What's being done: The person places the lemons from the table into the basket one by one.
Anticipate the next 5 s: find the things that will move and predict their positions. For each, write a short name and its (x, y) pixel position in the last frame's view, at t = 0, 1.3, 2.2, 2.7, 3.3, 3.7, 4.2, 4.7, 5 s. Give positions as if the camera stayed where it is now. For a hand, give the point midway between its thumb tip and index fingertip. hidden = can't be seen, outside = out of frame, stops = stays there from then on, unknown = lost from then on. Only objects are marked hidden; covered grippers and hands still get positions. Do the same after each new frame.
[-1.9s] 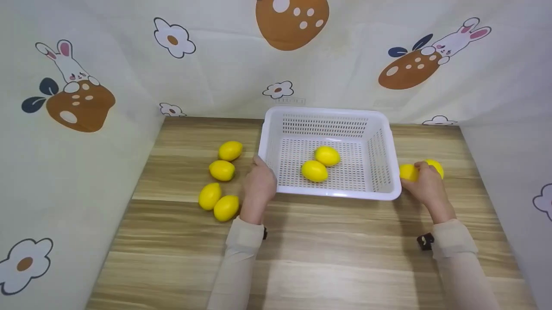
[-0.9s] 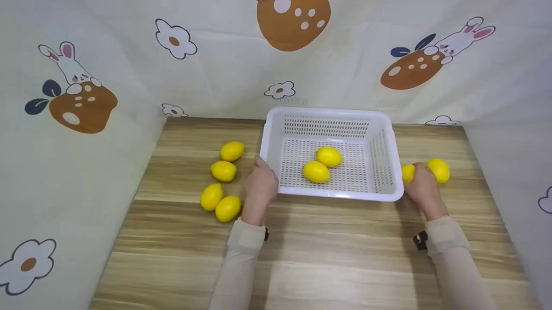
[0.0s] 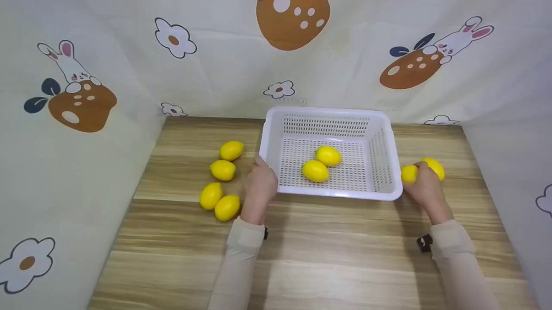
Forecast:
yellow lemon: (411, 174) (418, 171) (420, 166) (421, 164) (418, 163) (411, 160) (402, 157) (393, 156) (389, 155)
right hand: (404, 175) (411, 173) (415, 168) (414, 167) (410, 165) (402, 163) (393, 160) (384, 158) (380, 158)

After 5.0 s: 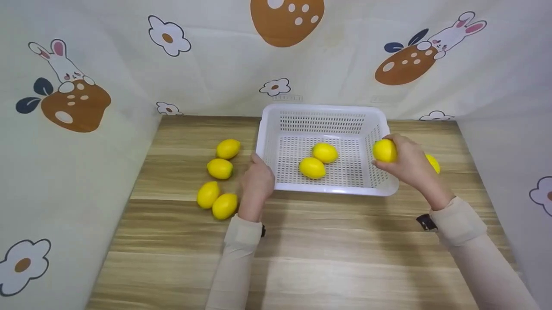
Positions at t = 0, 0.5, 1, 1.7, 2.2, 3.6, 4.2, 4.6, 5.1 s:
yellow lemon: (385, 151) (378, 152) (377, 155) (334, 164) stops
right hand: (376, 154) (370, 155) (369, 156) (370, 156) (371, 157) (390, 162) (401, 164) (406, 165) (414, 165)

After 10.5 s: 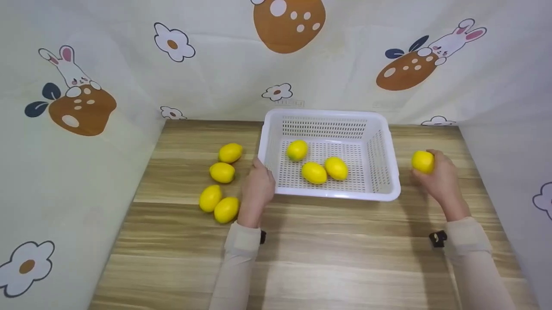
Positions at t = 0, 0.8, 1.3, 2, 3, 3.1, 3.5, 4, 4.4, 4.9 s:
yellow lemon: (423, 162) (413, 156) (405, 152) (398, 152) (388, 148) (386, 147) (379, 142) (367, 138) (365, 139) (365, 143)
right hand: (418, 163) (407, 156) (397, 153) (390, 154) (379, 149) (378, 148) (370, 145) (361, 141) stops

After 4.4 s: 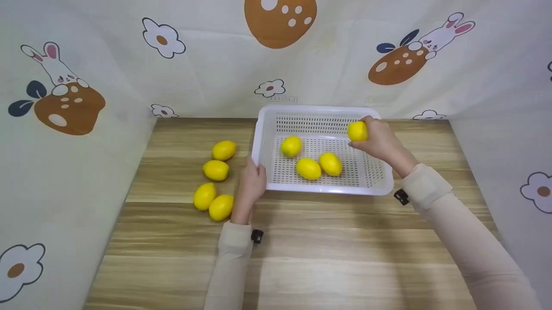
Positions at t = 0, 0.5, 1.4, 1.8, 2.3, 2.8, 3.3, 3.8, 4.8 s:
yellow lemon: (358, 132) (359, 135) (319, 142) stops
left hand: (254, 163) (254, 164) (255, 163) (254, 162) (255, 163) (255, 164) (254, 164) (252, 157) (229, 191)
right hand: (352, 136) (353, 140) (355, 142) (360, 142) (377, 148) (382, 159) (378, 166) stops

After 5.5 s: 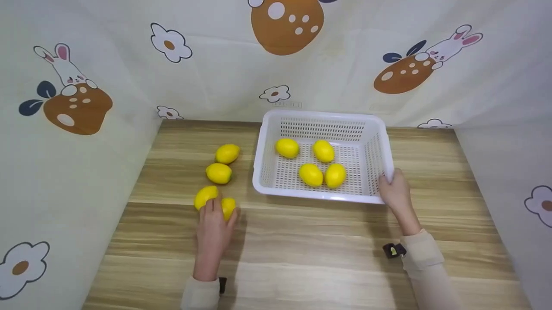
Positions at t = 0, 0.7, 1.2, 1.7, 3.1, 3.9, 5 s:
yellow lemon: (225, 209) (224, 209) (229, 207) (231, 205) (240, 183) (253, 170) (273, 157)
left hand: (224, 203) (222, 209) (227, 209) (229, 208) (239, 184) (255, 172) (273, 160)

